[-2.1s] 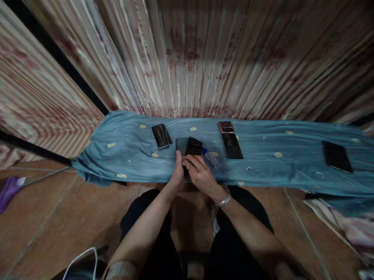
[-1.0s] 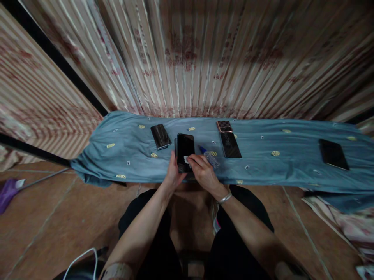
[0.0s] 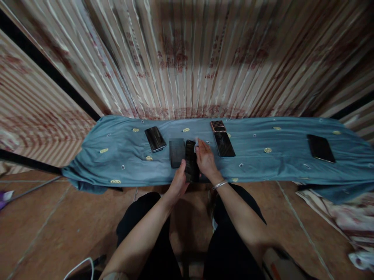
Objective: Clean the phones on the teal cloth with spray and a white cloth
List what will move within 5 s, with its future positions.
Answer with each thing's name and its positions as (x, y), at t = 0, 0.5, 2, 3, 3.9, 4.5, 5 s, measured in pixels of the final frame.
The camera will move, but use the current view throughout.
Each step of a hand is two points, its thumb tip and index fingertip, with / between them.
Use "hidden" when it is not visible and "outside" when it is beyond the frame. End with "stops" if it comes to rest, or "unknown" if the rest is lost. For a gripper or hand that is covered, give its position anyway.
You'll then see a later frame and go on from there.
black smartphone: (192, 162) (184, 154) hidden (164, 145) (176, 149) (184, 154) (181, 151)
small white cloth: (196, 145) (190, 150) (187, 143) (180, 167) (173, 163) (179, 156) (175, 157)
left hand: (185, 159)/(195, 159) (174, 152)/(188, 149) unknown
right hand: (197, 148)/(196, 139) (190, 157)/(190, 144) (188, 146)/(187, 135) (181, 165)/(178, 169) (176, 174)/(169, 159) (182, 165)/(179, 147) (178, 175)/(169, 161)

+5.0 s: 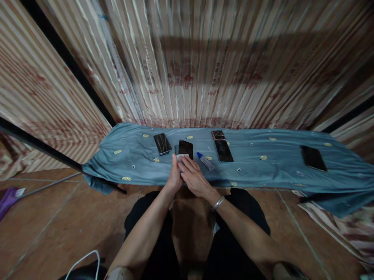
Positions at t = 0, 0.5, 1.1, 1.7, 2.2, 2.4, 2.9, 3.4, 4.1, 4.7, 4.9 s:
black smartphone: (186, 153) (186, 157) (187, 162) (192, 163) (189, 159) (188, 157) (178, 155) (176, 154) (184, 151) (189, 162) (187, 158)
small white cloth: (181, 158) (189, 145) (191, 148) (194, 146) (196, 145) (195, 147) (185, 158) (182, 162) (181, 156) (186, 143) (192, 144)
right hand: (182, 173)/(176, 161) (189, 156)/(188, 145) (190, 157)/(189, 147) (195, 154)/(192, 142) (198, 151)/(195, 141) (195, 155)/(193, 144) (188, 168)/(183, 157) (186, 172)/(178, 163) (184, 168)/(175, 157) (191, 152)/(185, 142) (193, 147)/(190, 142)

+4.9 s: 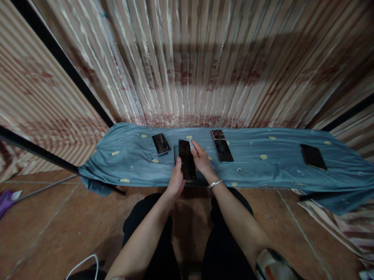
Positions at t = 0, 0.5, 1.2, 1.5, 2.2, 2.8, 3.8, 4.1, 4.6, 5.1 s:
black smartphone: (186, 159) (189, 160) (194, 154) (197, 158) (192, 162) (189, 161) (189, 159) (190, 161) (181, 158) (173, 157)
small white cloth: (191, 145) (197, 151) (204, 146) (201, 142) (193, 143) (189, 148) (192, 146) (192, 146) (181, 156) (179, 164)
left hand: (180, 157)/(190, 154) (185, 157)/(183, 154) (201, 169)/(188, 150) (202, 167)/(200, 159) (194, 166)/(195, 167) (189, 163)/(193, 167) (188, 159)/(194, 165) (191, 161)/(194, 163) (183, 156)/(186, 156) (176, 153)/(177, 160)
right hand: (192, 148)/(189, 142) (195, 149)/(195, 150) (202, 147)/(198, 146) (200, 150)/(196, 143) (196, 156)/(192, 141) (191, 157)/(188, 144) (192, 153)/(189, 144) (193, 154)/(189, 142) (189, 166)/(178, 155) (187, 171)/(176, 161)

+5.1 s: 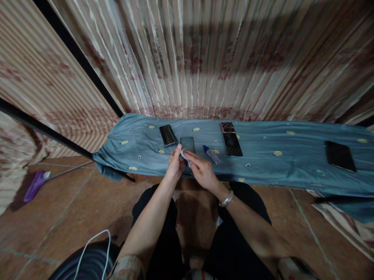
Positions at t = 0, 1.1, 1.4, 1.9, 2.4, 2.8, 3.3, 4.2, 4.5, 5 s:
black smartphone: (178, 148) (186, 146) (185, 147) (202, 158) (205, 159) (201, 153) (196, 152) (196, 154) (194, 154) (189, 153)
small white cloth: (183, 155) (189, 148) (188, 149) (202, 140) (205, 142) (204, 149) (200, 151) (201, 154) (199, 160) (197, 171)
left hand: (181, 144)/(182, 151) (192, 150)/(194, 149) (190, 151)/(192, 148) (207, 165)/(203, 153) (210, 166)/(207, 155) (205, 156)/(204, 154) (199, 153)/(197, 147) (200, 156)/(201, 153) (199, 155)/(199, 153) (190, 148)/(187, 151)
right hand: (191, 162)/(180, 152) (194, 157)/(187, 146) (194, 159)/(185, 148) (205, 150)/(200, 138) (206, 147)/(202, 140) (203, 149)/(198, 145) (199, 154)/(194, 148) (200, 156)/(193, 152) (199, 157)/(193, 155) (199, 166)/(189, 164)

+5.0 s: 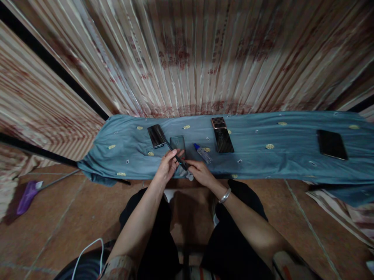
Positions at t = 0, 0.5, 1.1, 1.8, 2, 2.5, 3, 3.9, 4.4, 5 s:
black smartphone: (176, 156) (173, 154) (176, 154) (185, 162) (189, 166) (191, 168) (188, 167) (186, 164) (192, 169) (188, 165)
small white cloth: (186, 173) (185, 169) (181, 162) (182, 156) (184, 152) (189, 147) (190, 149) (183, 149) (189, 149) (190, 148)
left hand: (177, 150)/(175, 153) (179, 150)/(171, 149) (177, 151)/(185, 156) (188, 162)/(191, 158) (193, 168)/(195, 157) (196, 173)/(198, 160) (191, 169)/(194, 159) (191, 164)/(190, 153) (196, 173)/(194, 159) (191, 167)/(192, 155)
right hand: (188, 168)/(179, 167) (188, 168)/(180, 165) (186, 169)/(177, 159) (190, 164)/(179, 155) (191, 161)/(182, 152) (193, 155)/(186, 143) (192, 155)/(186, 145) (189, 162)/(182, 148) (196, 155)/(189, 144) (192, 157)/(188, 144)

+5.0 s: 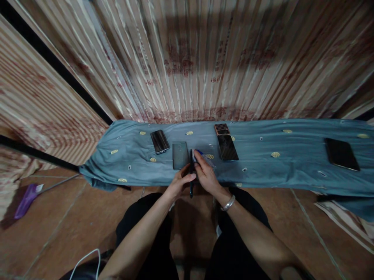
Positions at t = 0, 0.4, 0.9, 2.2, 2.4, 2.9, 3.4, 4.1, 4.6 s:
black smartphone: (192, 173) (188, 170) (191, 173) (190, 175) (188, 174) (192, 174) (186, 167) (180, 164) (190, 173)
small white cloth: (193, 155) (187, 160) (189, 158) hidden hidden hidden hidden (184, 170) (191, 158)
left hand: (195, 175)/(196, 163) (192, 170)/(193, 163) (194, 172)/(197, 166) (190, 164)/(198, 171) (183, 161)/(197, 168) (193, 165)/(195, 164) (184, 160)/(184, 164) (172, 152)/(183, 155) (187, 161)/(195, 162)
right hand: (196, 164)/(191, 150) (195, 169)/(184, 158) (194, 168)/(186, 155) (197, 162)/(192, 151) (197, 162)/(192, 150) (194, 166)/(189, 151) (191, 169)/(182, 162) (191, 178)/(179, 169) (195, 168)/(187, 154)

